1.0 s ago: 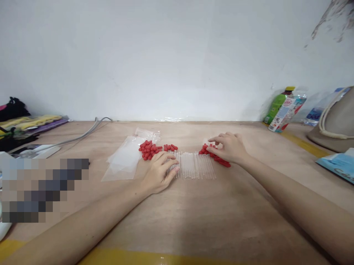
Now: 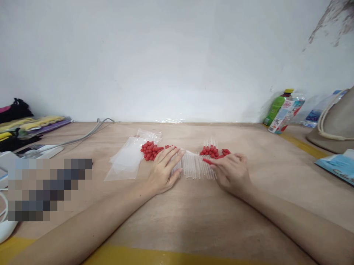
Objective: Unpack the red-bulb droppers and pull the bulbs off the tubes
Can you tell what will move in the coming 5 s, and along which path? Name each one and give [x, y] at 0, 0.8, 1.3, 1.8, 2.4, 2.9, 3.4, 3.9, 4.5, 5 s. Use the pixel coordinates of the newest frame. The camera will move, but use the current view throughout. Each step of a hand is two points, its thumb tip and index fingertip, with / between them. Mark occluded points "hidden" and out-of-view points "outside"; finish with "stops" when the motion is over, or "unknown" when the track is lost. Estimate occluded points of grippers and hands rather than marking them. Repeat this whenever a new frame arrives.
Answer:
red dropper bulb: [207, 161] hidden hidden [218, 157] [233, 155] [232, 155] [235, 156] hidden hidden hidden
clear dropper tube: [195, 156] [190, 172] [192, 177] [179, 171] [195, 160] [210, 166] hidden hidden hidden hidden
red dropper bulb: hidden hidden hidden hidden hidden hidden hidden hidden [204, 144] [188, 165]
left hand: [181, 169]/[185, 154] [189, 178]/[192, 174] [186, 180]/[191, 178] [175, 175]/[181, 173] [189, 164]/[195, 163] [208, 170]/[206, 171] [207, 150]/[201, 148] [204, 146]/[200, 149] [203, 145]/[200, 149] [184, 169]/[182, 171]
right hand: [214, 163]/[211, 161] [196, 177]/[191, 172] [199, 180]/[193, 176] [221, 170]/[213, 165] [234, 157]/[236, 156] [231, 159]/[233, 160] [240, 150]/[240, 153] [237, 151]/[234, 149] [235, 151]/[232, 147] [224, 156]/[223, 145]

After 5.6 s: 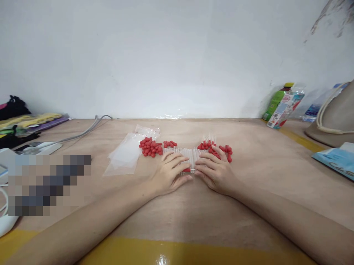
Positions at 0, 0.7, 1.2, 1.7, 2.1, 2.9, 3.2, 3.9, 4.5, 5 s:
red dropper bulb: [186, 170] [186, 176] [185, 179] [168, 151] [159, 136] hidden hidden hidden hidden hidden
clear dropper tube: [194, 170] [192, 175] [192, 178] [209, 152] [204, 157] hidden hidden hidden hidden hidden
red dropper bulb: hidden hidden hidden hidden hidden hidden hidden [213, 132] [193, 167] [191, 171]
clear dropper tube: hidden hidden hidden hidden hidden hidden hidden [206, 131] [182, 165] [187, 170]
left hand: [190, 176]/[191, 167] [187, 176]/[186, 179] [184, 178]/[183, 181] [160, 147]/[165, 142] [160, 137]/[159, 131] [165, 155]/[166, 153] [167, 161]/[165, 162] [168, 162]/[170, 158] [179, 165]/[182, 163] [185, 171]/[187, 169]
right hand: [197, 171]/[195, 170] [200, 178]/[194, 178] [203, 179]/[198, 177] [213, 156]/[205, 151] [209, 158]/[203, 159] [213, 149]/[210, 150] [211, 144]/[211, 144] [218, 134]/[214, 134] [203, 168]/[196, 165] [191, 173]/[187, 167]

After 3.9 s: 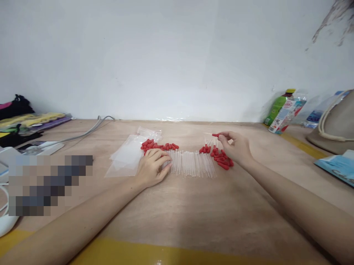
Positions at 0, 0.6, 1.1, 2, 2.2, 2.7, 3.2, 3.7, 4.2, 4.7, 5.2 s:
red dropper bulb: [216, 135] [195, 170] [192, 174] [217, 156] [234, 149] [232, 147] [227, 152] hidden hidden hidden hidden
clear dropper tube: [208, 134] [184, 168] [189, 173] [174, 164] [163, 158] [166, 161] hidden hidden hidden hidden hidden
red dropper bulb: hidden hidden hidden hidden hidden hidden hidden hidden hidden [216, 153] [204, 175]
left hand: [169, 164]/[172, 161] [181, 168]/[183, 166] [187, 175]/[189, 172] [168, 167]/[172, 165] [162, 158]/[167, 151] [163, 160]/[170, 156] [172, 167]/[175, 160] [167, 159]/[171, 155] [170, 167]/[170, 150] [171, 176]/[175, 154] [177, 173]/[183, 159]
right hand: [221, 138]/[216, 137] [205, 172]/[198, 168] [193, 176]/[189, 170] [219, 164]/[213, 159] [230, 149]/[228, 144] [232, 149]/[234, 147] [228, 155]/[230, 155] [217, 145]/[223, 150] [213, 146]/[218, 149] [212, 153]/[218, 159] [199, 175]/[201, 171]

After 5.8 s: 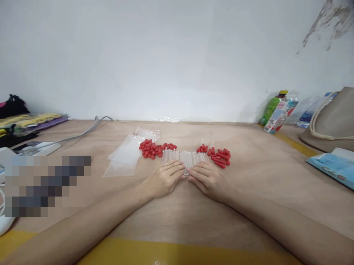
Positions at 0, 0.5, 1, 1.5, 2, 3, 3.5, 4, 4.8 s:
red dropper bulb: [191, 175] [194, 175] [219, 154] [229, 148] [225, 152] hidden hidden hidden hidden
clear dropper tube: [186, 174] [187, 175] [177, 161] [170, 159] hidden hidden hidden hidden hidden
red dropper bulb: hidden hidden hidden hidden hidden hidden [211, 144] [201, 169] [190, 173]
clear dropper tube: hidden hidden hidden hidden hidden hidden [211, 133] [188, 168] [185, 172]
left hand: [184, 177]/[186, 174] [181, 176]/[183, 176] [169, 162]/[172, 160] [166, 158]/[173, 156] [176, 170]/[179, 160] [175, 166]/[177, 160] [174, 166]/[177, 160] [178, 169]/[183, 156] [182, 175]/[185, 174]
right hand: [191, 178]/[188, 174] [196, 178]/[191, 174] [221, 158]/[217, 154] [230, 150]/[228, 148] [222, 158]/[223, 158] [209, 147]/[214, 151] [209, 136]/[210, 141] [200, 169]/[196, 165] [191, 174]/[188, 172]

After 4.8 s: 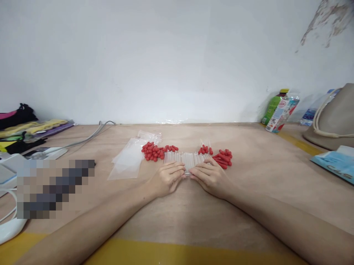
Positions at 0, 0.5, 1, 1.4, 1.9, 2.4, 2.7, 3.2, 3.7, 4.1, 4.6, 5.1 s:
red dropper bulb: [192, 174] [213, 166] [231, 141] [226, 147] [224, 150] hidden hidden hidden hidden hidden hidden hidden
clear dropper tube: [187, 174] [178, 168] [187, 157] [203, 161] hidden hidden hidden hidden hidden hidden hidden hidden
red dropper bulb: hidden hidden hidden hidden hidden hidden hidden [212, 166] [204, 171] [208, 173] [226, 151] [230, 147]
clear dropper tube: hidden hidden hidden hidden hidden hidden [201, 142] [202, 166] [201, 171] [202, 173] [194, 163] [199, 157]
left hand: [184, 176]/[187, 175] [173, 172]/[178, 170] [184, 158]/[190, 156] [200, 162]/[206, 157] [207, 191]/[206, 163] [204, 176]/[205, 162] [200, 171]/[200, 156] [198, 169]/[200, 155] [200, 172]/[201, 172] [197, 173]/[199, 175] [188, 165]/[189, 165] [195, 158]/[202, 155]
right hand: [193, 175]/[190, 174] [210, 168]/[205, 166] [228, 141]/[230, 142] [228, 147]/[229, 145] [226, 144]/[228, 146] [205, 143]/[210, 147] [204, 145]/[206, 147] [211, 165]/[208, 161] [205, 174]/[200, 169] [209, 174]/[204, 172] [228, 157]/[225, 151] [233, 149]/[230, 146]

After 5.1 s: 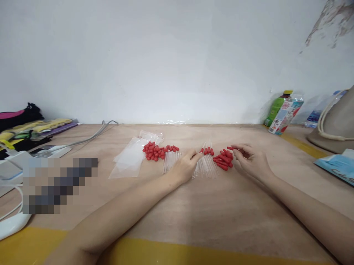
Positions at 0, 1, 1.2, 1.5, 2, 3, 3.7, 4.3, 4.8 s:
red dropper bulb: hidden [212, 152] [212, 152] [212, 152] [213, 138] [200, 176] [202, 178] [222, 164] [241, 145]
clear dropper tube: hidden hidden hidden hidden [211, 127] [195, 175] [196, 178] [187, 171] [190, 158]
left hand: [195, 159]/[202, 156] [189, 178]/[192, 172] [190, 178]/[192, 173] [190, 178]/[193, 171] [189, 177]/[193, 166] [192, 178]/[195, 177] [191, 181]/[194, 182] [182, 176]/[188, 175] [188, 162]/[194, 159]
right hand: [233, 150]/[230, 148] [221, 146]/[222, 149] [214, 147]/[217, 149] [210, 149]/[213, 151] [212, 132]/[213, 139] [201, 177]/[197, 175] [207, 180]/[199, 177] [222, 170]/[215, 166] [239, 146]/[240, 145]

